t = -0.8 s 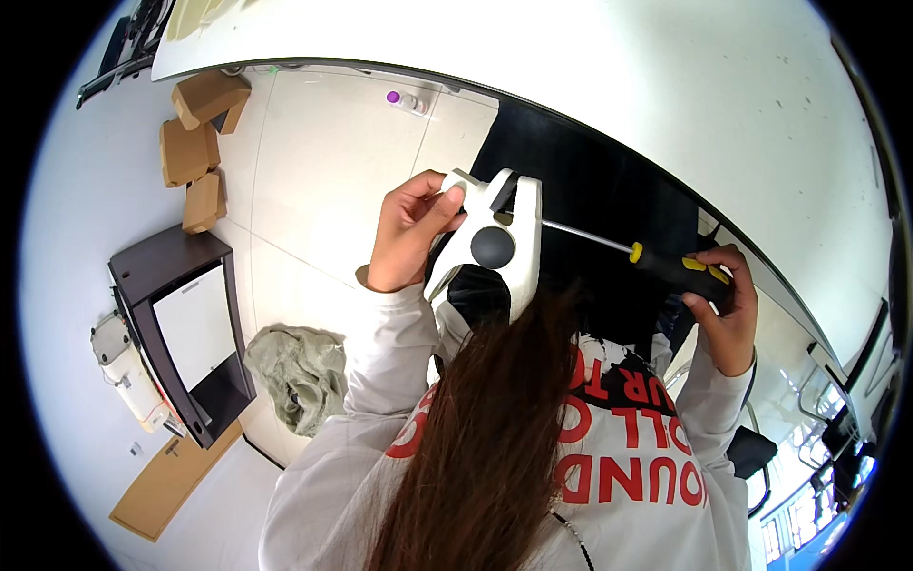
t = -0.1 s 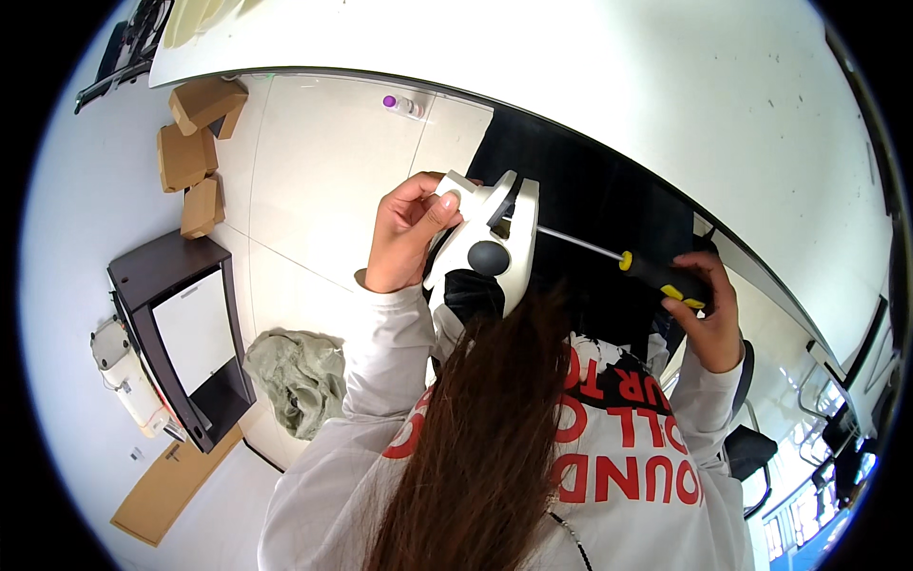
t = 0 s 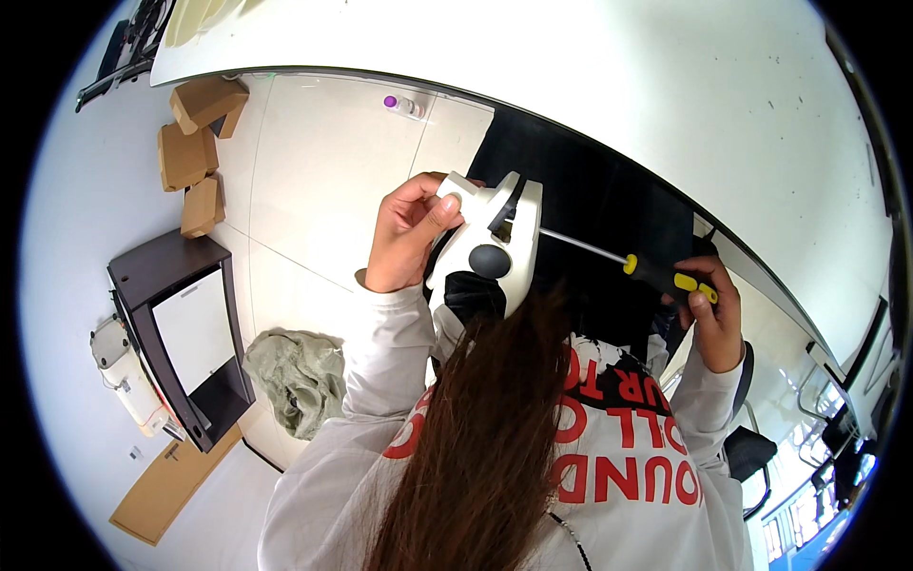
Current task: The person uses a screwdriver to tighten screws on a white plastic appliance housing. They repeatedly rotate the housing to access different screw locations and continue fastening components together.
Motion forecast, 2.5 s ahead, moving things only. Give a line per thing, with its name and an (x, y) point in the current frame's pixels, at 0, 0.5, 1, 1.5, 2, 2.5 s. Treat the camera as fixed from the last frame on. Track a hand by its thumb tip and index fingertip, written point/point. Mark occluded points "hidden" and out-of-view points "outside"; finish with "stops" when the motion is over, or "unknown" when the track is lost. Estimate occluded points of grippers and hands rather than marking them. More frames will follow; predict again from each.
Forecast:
white plastic clamp housing: (491, 241) (497, 251) (491, 245) (498, 233) (500, 229) (468, 213)
black and yellow screwdriver: (642, 268) (646, 280) (637, 278) (639, 283) (646, 281) (667, 275)
left hand: (456, 197)/(463, 194) (463, 206)/(473, 202) (460, 202)/(465, 199) (462, 201)/(475, 193) (451, 186)/(465, 188) (402, 172)/(424, 163)
right hand: (674, 307)/(683, 268) (685, 304)/(686, 274) (677, 310)/(679, 273) (710, 283)/(682, 277) (706, 309)/(695, 285) (739, 323)/(720, 288)

